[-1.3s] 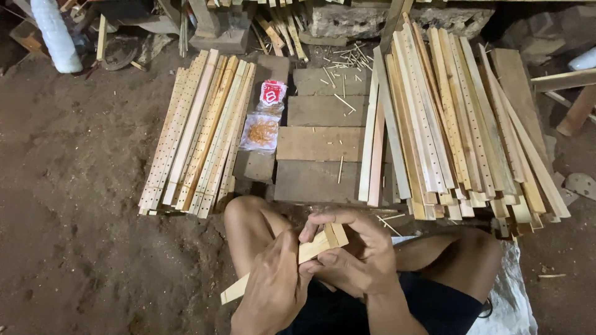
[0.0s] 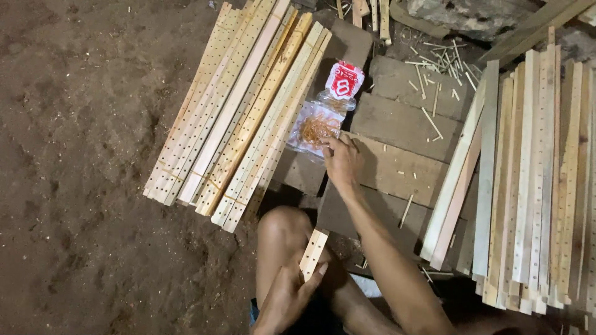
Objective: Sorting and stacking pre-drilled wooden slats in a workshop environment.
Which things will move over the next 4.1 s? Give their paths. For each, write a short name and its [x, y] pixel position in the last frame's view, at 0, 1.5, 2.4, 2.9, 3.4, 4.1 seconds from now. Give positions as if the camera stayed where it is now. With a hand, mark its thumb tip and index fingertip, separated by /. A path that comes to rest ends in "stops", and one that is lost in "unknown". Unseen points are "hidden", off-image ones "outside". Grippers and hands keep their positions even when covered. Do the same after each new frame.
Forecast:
pair of drilled wooden slats: [308, 263] [395, 321] [393, 315] outside outside [409, 322]
left hand: [321, 272]/[320, 269] outside outside outside/[430, 330] outside/[445, 312] outside/[467, 308]
right hand: [325, 149]/[323, 140] outside/[482, 327] outside outside outside outside/[460, 329]

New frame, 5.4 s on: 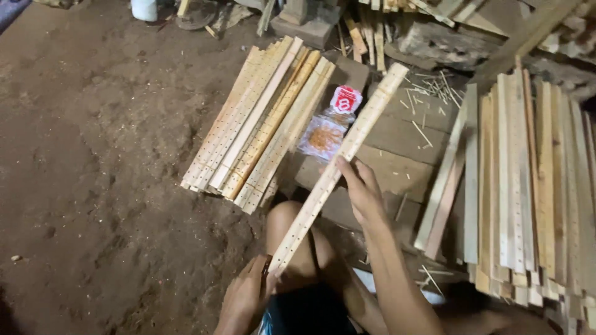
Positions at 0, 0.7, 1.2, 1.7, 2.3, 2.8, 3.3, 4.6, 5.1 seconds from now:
pair of drilled wooden slats: [336, 170] [264, 103] [274, 101] [285, 131] stops
pair of pale drilled wooden slats: [513, 172] [513, 172] [513, 172] [513, 172] [513, 172] [507, 156] [513, 159] [493, 171] [482, 177]
left hand: [274, 275]/[270, 268] [243, 160]/[232, 151] [249, 167]/[233, 147] [367, 226]/[361, 203] [502, 268]/[499, 249] [539, 260]/[527, 245] [530, 262]/[525, 246] [515, 253]/[498, 254] [483, 257]/[475, 265]
right hand: [340, 163]/[332, 159] [253, 131]/[253, 113] [272, 154]/[274, 137] [376, 213]/[387, 195] [525, 262]/[541, 254] [510, 257]/[526, 243] [538, 261]/[546, 254] [525, 282]/[531, 278] [501, 282]/[509, 275]

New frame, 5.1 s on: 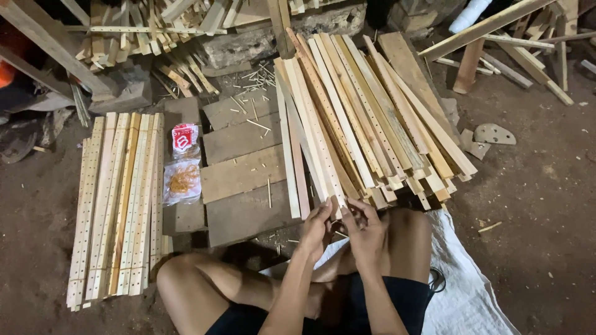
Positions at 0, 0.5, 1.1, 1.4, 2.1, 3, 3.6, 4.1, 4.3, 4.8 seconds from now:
pair of pale drilled wooden slats: [313, 133] [316, 133] [332, 152] [343, 134] [237, 182] [242, 276] [255, 276] [243, 274] [241, 265] [222, 250]
left hand: [329, 199]/[332, 208] [328, 208]/[329, 213] [342, 279]/[343, 256] [330, 293]/[335, 263] [212, 194]/[217, 194] [221, 289]/[236, 264] [231, 289]/[236, 266] [231, 286]/[219, 257] [225, 278]/[221, 242] [211, 253]/[210, 240]
right hand: [342, 212]/[347, 202] [336, 221]/[338, 205] [329, 161]/[333, 147] [334, 140]/[332, 131] [211, 285]/[212, 248] [223, 287]/[211, 259] [241, 280]/[246, 249] [228, 259]/[226, 246] [214, 223]/[204, 227] [201, 168]/[198, 165]

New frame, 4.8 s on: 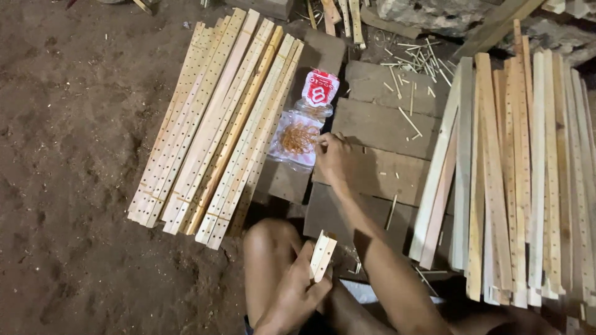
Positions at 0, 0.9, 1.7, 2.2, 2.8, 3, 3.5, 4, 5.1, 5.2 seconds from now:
pair of pale drilled wooden slats: [319, 265] [358, 297] outside outside outside outside outside outside outside outside
left hand: [325, 280]/[327, 263] [369, 314]/[371, 284] outside outside outside outside outside outside outside outside
right hand: [321, 148]/[319, 143] [380, 289]/[381, 280] outside outside outside outside outside outside/[500, 334] outside outside

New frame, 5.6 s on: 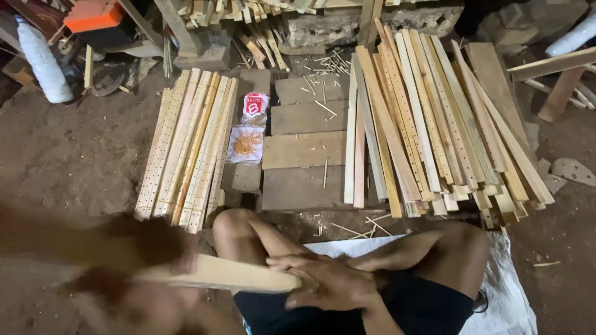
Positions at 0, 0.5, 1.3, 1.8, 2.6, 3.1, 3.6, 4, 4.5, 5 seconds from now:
pair of pale drilled wooden slats: [200, 271] [199, 247] [277, 227] [286, 242] [268, 232] [272, 226] [266, 222] [264, 217] [314, 232] [301, 220]
orange rubber band: hidden hidden hidden hidden hidden hidden [255, 129] [272, 141] [303, 163] [355, 199]
left hand: [111, 297]/[81, 287] [52, 292]/[69, 257] [252, 302]/[256, 297] [277, 253]/[287, 247] [274, 235]/[277, 238] [274, 229]/[276, 227] [270, 226]/[274, 231] [269, 220]/[247, 199] [325, 240]/[316, 229] [314, 230]/[307, 222]
right hand: [289, 307]/[273, 268] [373, 226]/[368, 204] [345, 218]/[344, 189] [303, 241]/[296, 193] [272, 191]/[270, 189] [266, 139]/[262, 132] [253, 129]/[252, 127] [298, 205]/[276, 193] [350, 234]/[343, 226] [353, 207]/[349, 177]

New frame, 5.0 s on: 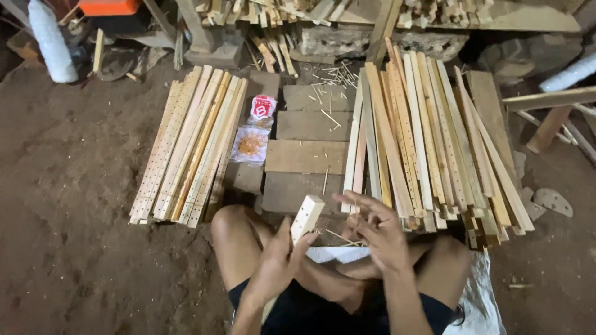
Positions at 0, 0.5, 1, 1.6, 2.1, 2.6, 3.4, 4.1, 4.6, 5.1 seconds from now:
pair of pale drilled wooden slats: [300, 228] [285, 225] [291, 212] [296, 224] [297, 215] [297, 213] [289, 206] [232, 189] [208, 140] [173, 120]
orange rubber band: [352, 212] [296, 214] [305, 207] [305, 204] [309, 198] [300, 198] [290, 203] hidden hidden hidden
left hand: [311, 239]/[304, 230] [302, 239]/[277, 192] [305, 229]/[288, 193] [308, 224]/[293, 208] [307, 218]/[279, 175] [300, 218]/[272, 177] [286, 223]/[271, 183] [240, 196]/[211, 171] [193, 244]/[183, 225] [164, 187]/[154, 182]
right hand: [350, 220]/[348, 191] [316, 241]/[314, 230] [342, 210]/[347, 189] [308, 203]/[308, 196] [323, 195]/[320, 182] [305, 205]/[314, 190] [288, 220]/[288, 191] [236, 263]/[225, 240] [206, 143]/[208, 139] [168, 160]/[164, 137]

